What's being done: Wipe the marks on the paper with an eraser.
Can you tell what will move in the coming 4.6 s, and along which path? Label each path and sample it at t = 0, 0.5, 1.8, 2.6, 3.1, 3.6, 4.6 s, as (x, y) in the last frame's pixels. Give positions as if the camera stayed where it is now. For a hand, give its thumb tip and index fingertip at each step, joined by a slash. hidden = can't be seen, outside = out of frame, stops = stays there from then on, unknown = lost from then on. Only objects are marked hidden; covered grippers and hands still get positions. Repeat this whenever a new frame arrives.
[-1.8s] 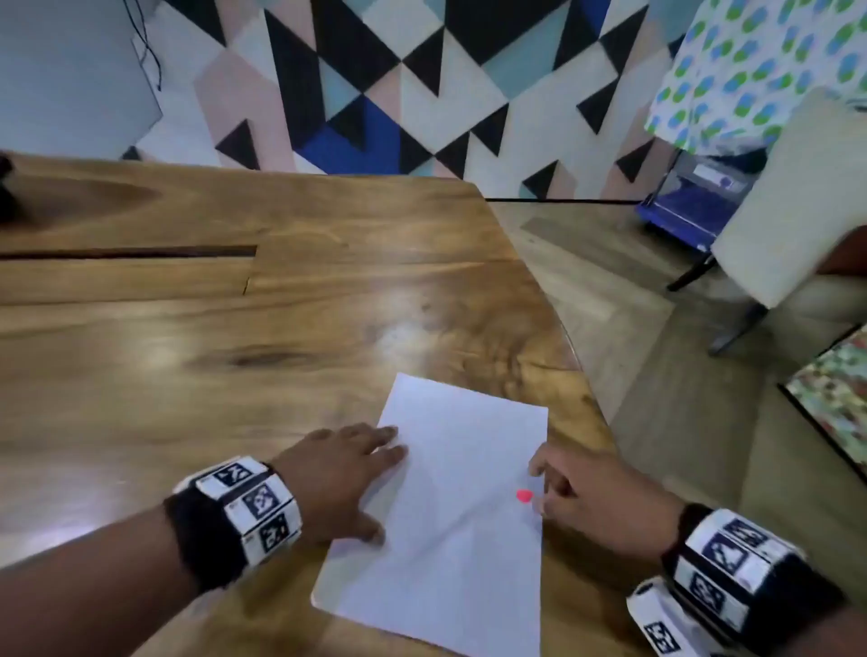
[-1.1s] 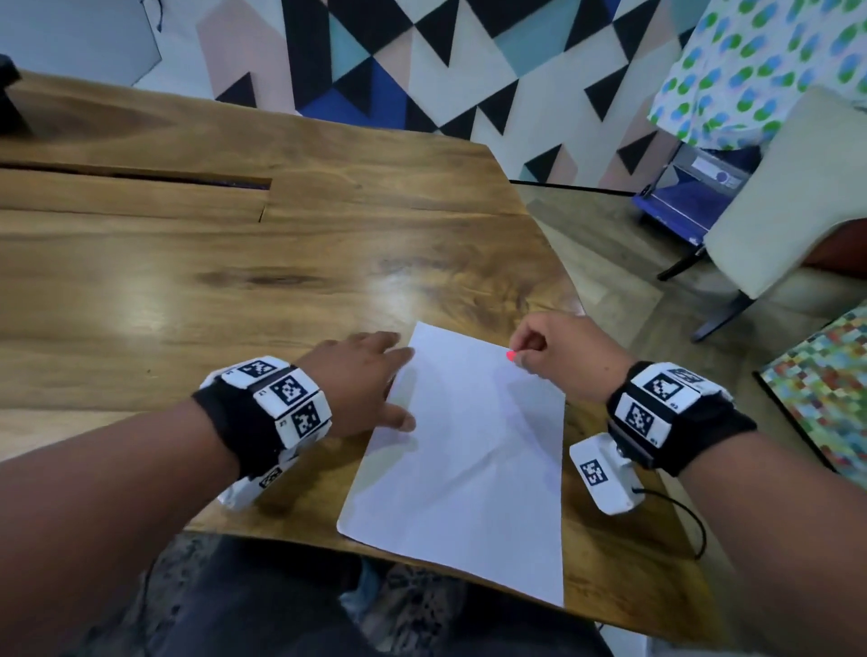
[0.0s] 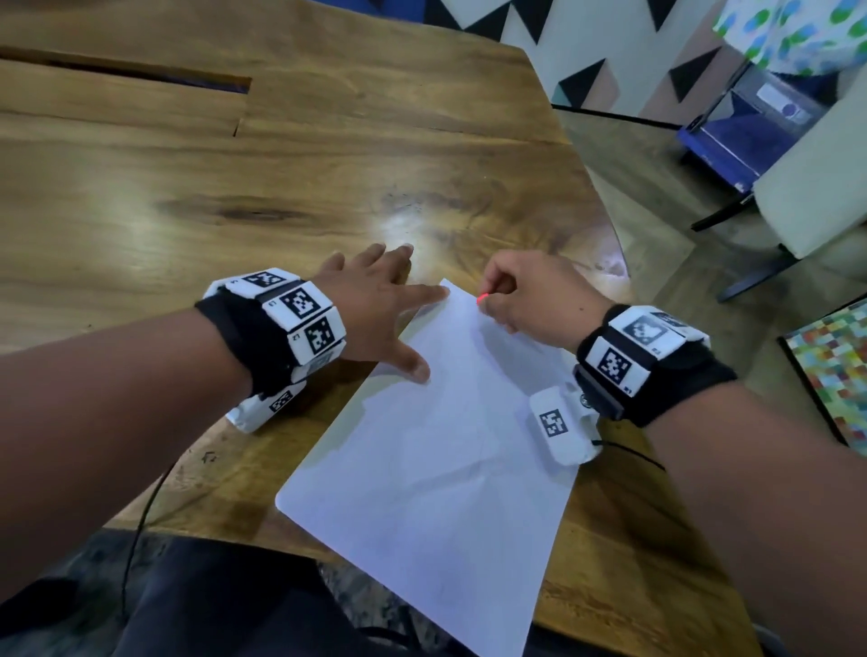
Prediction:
white sheet of paper: (451, 447) (453, 451) (416, 441) (417, 440) (440, 448) stops
small pink-red eraser: (482, 299) (453, 330) (442, 340) (456, 398) (481, 374) (492, 351) (487, 348)
left hand: (432, 375)/(446, 285) (428, 386)/(446, 288) (418, 402)/(453, 306) (416, 407)/(469, 310) (425, 420)/(460, 310) (428, 422)/(460, 308) (453, 421)/(453, 319)
right hand: (485, 299)/(485, 299) (459, 324)/(459, 327) (447, 333)/(449, 336) (463, 391)/(465, 393) (486, 369)/(494, 373) (496, 346)/(505, 350) (488, 339)/(498, 342)

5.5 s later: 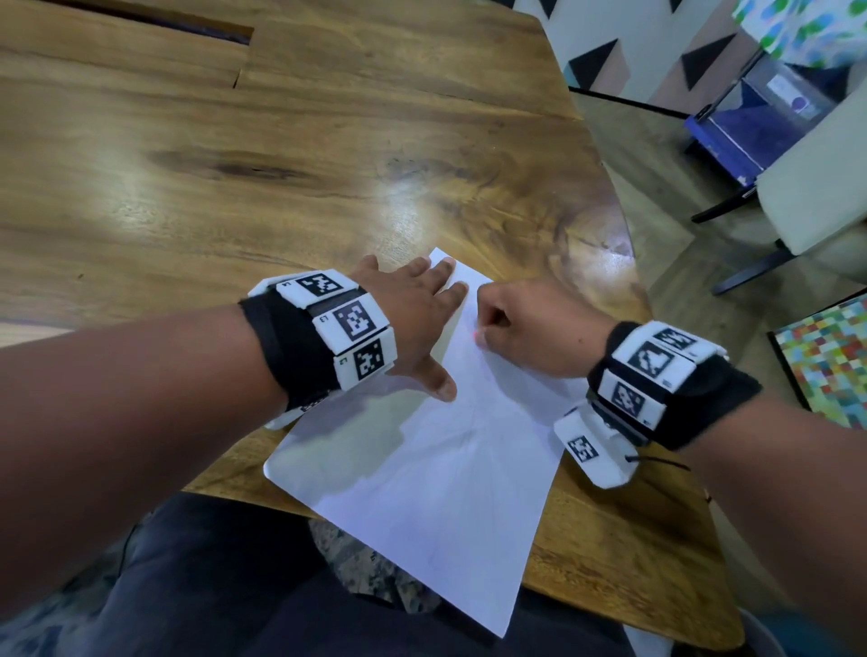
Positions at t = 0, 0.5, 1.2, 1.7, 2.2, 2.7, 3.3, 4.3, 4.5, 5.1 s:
white sheet of paper: (442, 424) (441, 425) (448, 429) (445, 433) (447, 439) (444, 437) (449, 427) (447, 390) stops
small pink-red eraser: (478, 337) hidden hidden hidden (420, 309) (423, 311) hidden hidden (452, 312) (438, 293)
left hand: (452, 392)/(458, 278) (452, 391)/(459, 280) (440, 416)/(447, 325) (433, 418)/(443, 333) (452, 458)/(447, 337) (452, 459)/(447, 337) (450, 459)/(445, 337) (411, 447)/(423, 326) stops
right hand: (481, 328)/(492, 333) (473, 285)/(478, 292) (463, 279)/(464, 287) (438, 292)/(443, 297) (422, 296)/(427, 297) (423, 296)/(429, 300) (438, 260)/(437, 269) (444, 325)/(455, 327) (455, 305)/(462, 310) (444, 287)/(451, 291)

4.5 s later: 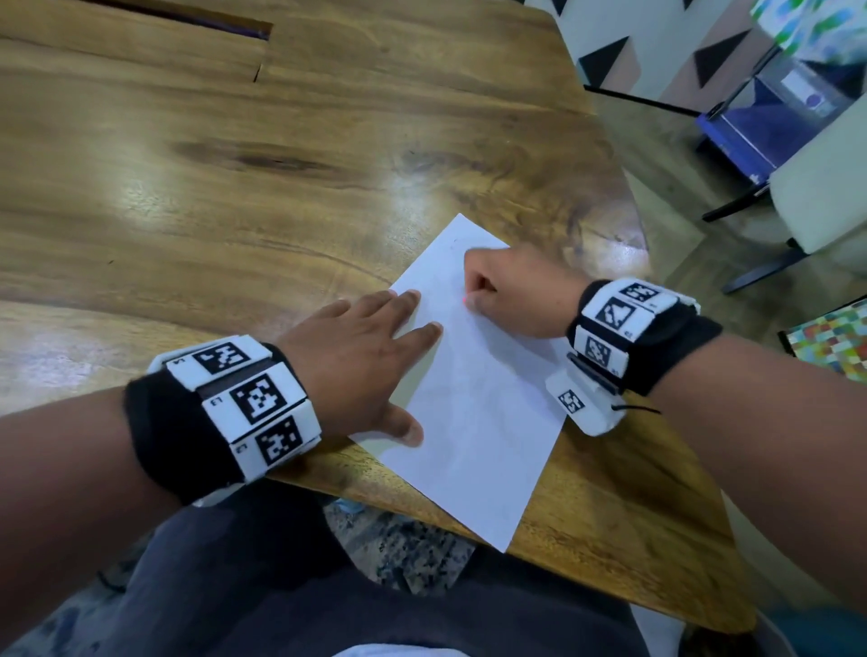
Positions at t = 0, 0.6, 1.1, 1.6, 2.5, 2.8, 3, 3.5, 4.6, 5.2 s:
white sheet of paper: (461, 375) (460, 375) (461, 378) (460, 376) (461, 376) (487, 380) (501, 377) (498, 374) (503, 369) (504, 337)
small pink-red eraser: (467, 301) (454, 282) hidden hidden hidden (435, 285) (435, 288) hidden hidden (453, 332)
left hand: (427, 431)/(439, 314) (426, 429)/(440, 314) (427, 431)/(457, 329) (428, 430)/(458, 329) (429, 431)/(457, 329) (386, 349)/(405, 262) (396, 371)/(421, 266) (404, 382)/(421, 262) (402, 390)/(424, 264) (441, 420)/(436, 286)
right hand: (471, 294)/(478, 298) (460, 276)/(467, 280) (444, 259)/(447, 264) (437, 265)/(441, 267) (438, 259)/(440, 264) (439, 281)/(442, 280) (443, 283)/(443, 281) (433, 279)/(437, 284) (456, 323)/(462, 330) (458, 320)/(463, 325)

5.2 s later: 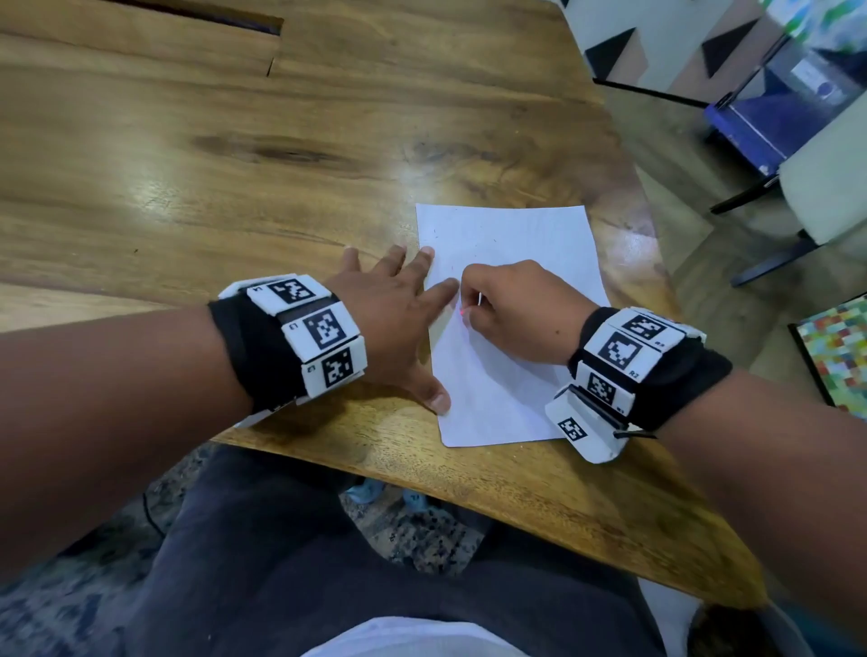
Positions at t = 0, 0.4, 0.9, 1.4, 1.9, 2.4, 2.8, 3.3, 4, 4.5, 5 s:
left hand: (455, 401)/(448, 273) (444, 407)/(452, 272) (441, 407)/(456, 273) (441, 407)/(457, 274) (441, 407)/(461, 276) (442, 406)/(470, 283) (445, 409)/(479, 293) (454, 410)/(479, 294) (455, 412)/(472, 284) (454, 415)/(476, 287) (454, 412)/(478, 290)
right hand: (470, 305)/(475, 310) (452, 348)/(460, 353) (460, 348)/(467, 352) (452, 369)/(465, 375) (463, 350)/(469, 357) (498, 316)/(502, 323) (524, 301)/(528, 307) (495, 325)/(501, 331) (522, 269)/(523, 277) (546, 289)/(551, 296) (537, 291)/(540, 299)

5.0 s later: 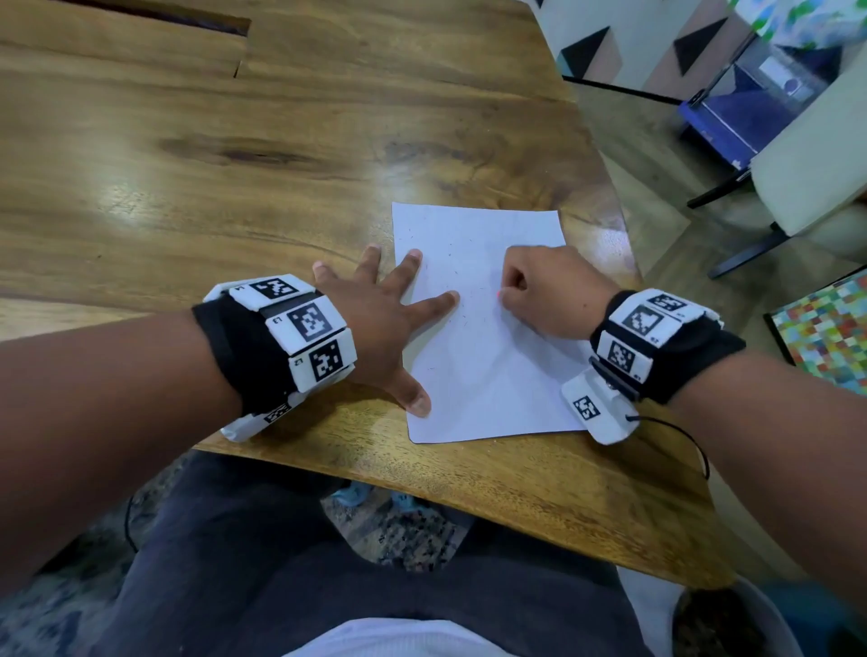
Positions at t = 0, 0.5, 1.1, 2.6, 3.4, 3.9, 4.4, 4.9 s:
small pink-red eraser: hidden hidden (492, 331) (472, 396) hidden hidden (422, 406) (456, 403)
left hand: (429, 410)/(451, 288) (433, 409)/(466, 297) (433, 409)/(470, 299) (431, 411)/(470, 299) (424, 436)/(446, 306) (424, 445)/(445, 307) (421, 443)/(442, 303) (423, 441)/(454, 313)
right hand: (509, 288)/(513, 295) (500, 315)/(508, 321) (499, 326)/(505, 330) (475, 383)/(482, 386) (442, 420)/(451, 423) (422, 425)/(428, 427) (423, 398)/(430, 400) (436, 415)/(453, 420)

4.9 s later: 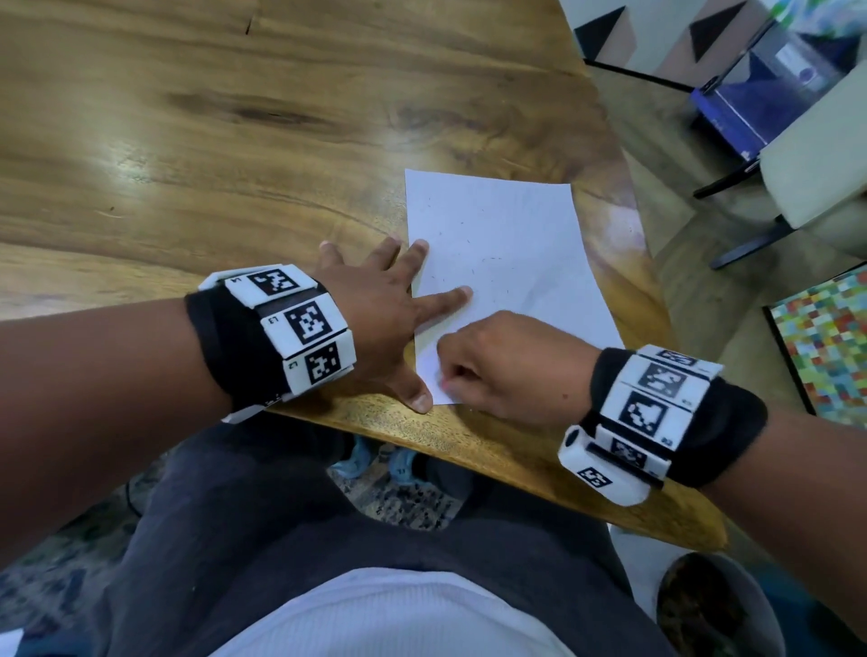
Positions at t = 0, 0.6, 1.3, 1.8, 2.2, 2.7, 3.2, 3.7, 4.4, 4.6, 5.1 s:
white sheet of paper: (509, 286) (507, 287) (505, 287) (503, 287) (504, 287) (506, 286) (506, 286) (504, 286) (499, 298) stops
small pink-red eraser: (466, 366) (505, 365) hidden hidden hidden hidden (505, 388) (511, 352) (517, 308) (517, 323) (524, 305)
left hand: (432, 402)/(466, 280) (434, 407)/(484, 294) (444, 401)/(478, 299) (473, 389)/(509, 298) (472, 390)/(508, 302) (470, 392)/(508, 299) (471, 391)/(508, 296) (466, 389)/(491, 280) (490, 378)/(488, 288) (480, 395)/(500, 286) (476, 384)/(508, 268)
right hand: (447, 377)/(463, 382) (510, 356)/(521, 366) (545, 305)/(551, 314) (536, 315)/(547, 321) (510, 326)/(517, 333) (498, 377)/(521, 384) (506, 378)/(528, 386) (499, 355)/(510, 361) (520, 298)/(527, 301) (523, 313)/(529, 318) (529, 296)/(541, 300)

